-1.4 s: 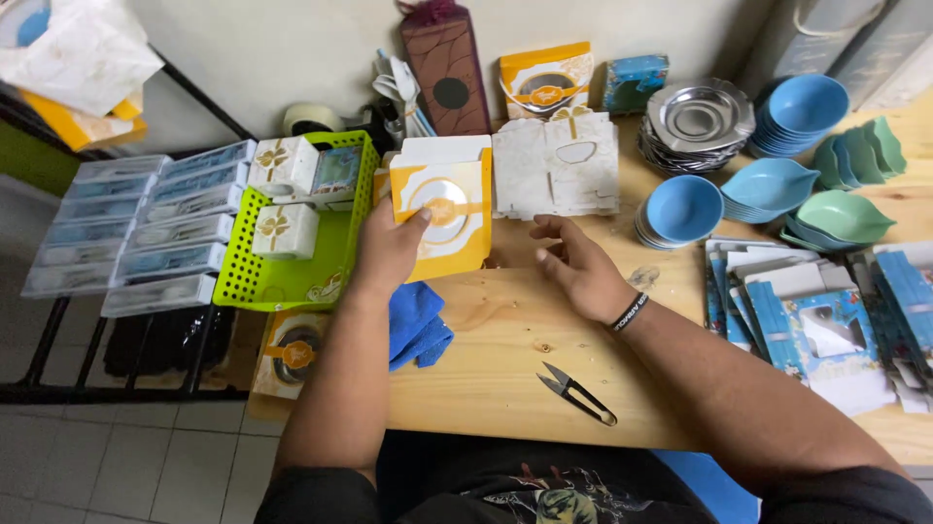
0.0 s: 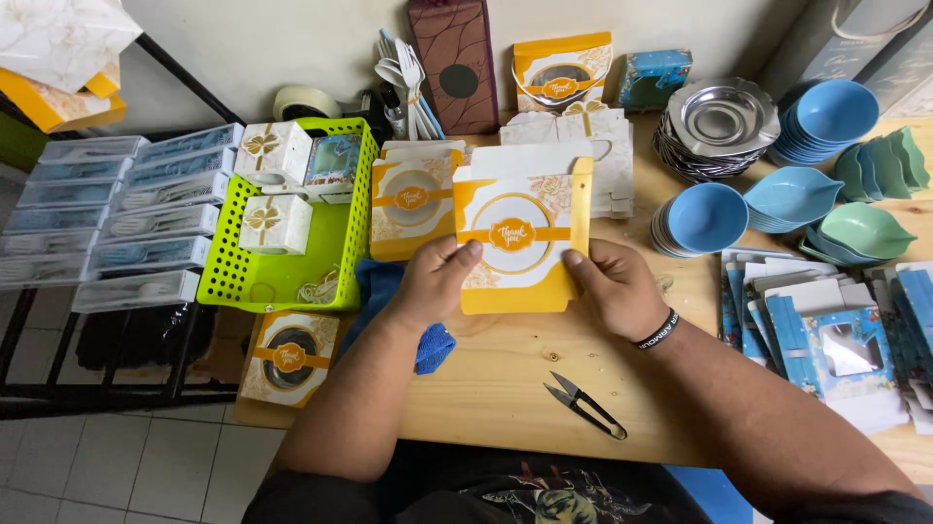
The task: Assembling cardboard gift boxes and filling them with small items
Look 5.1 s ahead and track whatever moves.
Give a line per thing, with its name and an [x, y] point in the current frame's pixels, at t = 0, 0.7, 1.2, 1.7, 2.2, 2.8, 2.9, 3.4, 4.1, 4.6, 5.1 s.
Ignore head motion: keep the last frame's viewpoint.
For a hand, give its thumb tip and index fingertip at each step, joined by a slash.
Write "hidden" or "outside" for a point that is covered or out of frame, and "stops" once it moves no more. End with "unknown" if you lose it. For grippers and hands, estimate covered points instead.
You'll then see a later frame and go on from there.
flat orange and white thank-you box: [518, 233] [536, 216] [542, 227] [534, 253] [546, 240] [457, 184] [426, 189] [425, 204] stops
small blue patterned window box: [841, 354] [841, 354] [841, 354] [841, 354] [841, 354] [841, 354] [841, 354] [841, 354] [816, 348] [736, 333] [481, 274]
left hand: [480, 244]/[472, 276] [488, 244]/[466, 278] [485, 242]/[471, 270] [473, 235]/[465, 270] [494, 239]/[498, 268] [406, 208]/[421, 203] [390, 205]/[366, 180] [485, 258]/[488, 230] [489, 262]/[497, 247] [566, 355]/[566, 282] [522, 285]/[522, 263]
right hand: [576, 249]/[579, 276] [591, 237]/[588, 272] [593, 244]/[584, 271] [584, 247]/[574, 268] [596, 228]/[574, 243] [564, 262]/[554, 256] [556, 269]/[549, 262] [537, 296]/[539, 289] [766, 390]/[811, 347] [803, 380]/[791, 342] [519, 293]/[525, 248]

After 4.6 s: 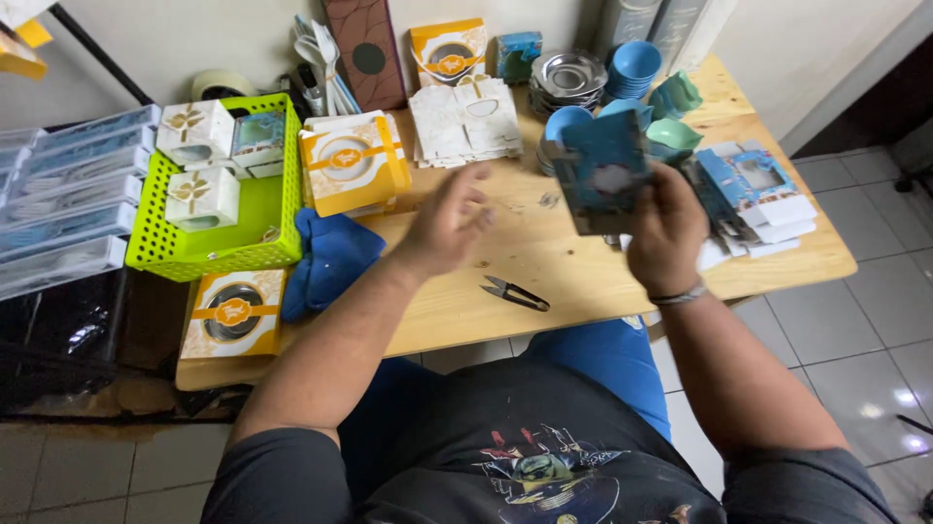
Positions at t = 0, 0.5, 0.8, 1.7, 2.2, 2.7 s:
small blue patterned window box: [604, 172] [417, 171] [447, 193] [453, 162] [443, 157] [458, 162]
left hand: [494, 213]/[485, 164] [452, 183]/[448, 175] [445, 189]/[441, 199] [440, 177]/[435, 190] [431, 158]/[437, 164] [436, 174]/[410, 142]
right hand: [649, 192]/[635, 163] [451, 182]/[449, 149] [471, 190]/[464, 165] [477, 170]/[468, 152] [482, 169]/[467, 131] [483, 174]/[489, 128]

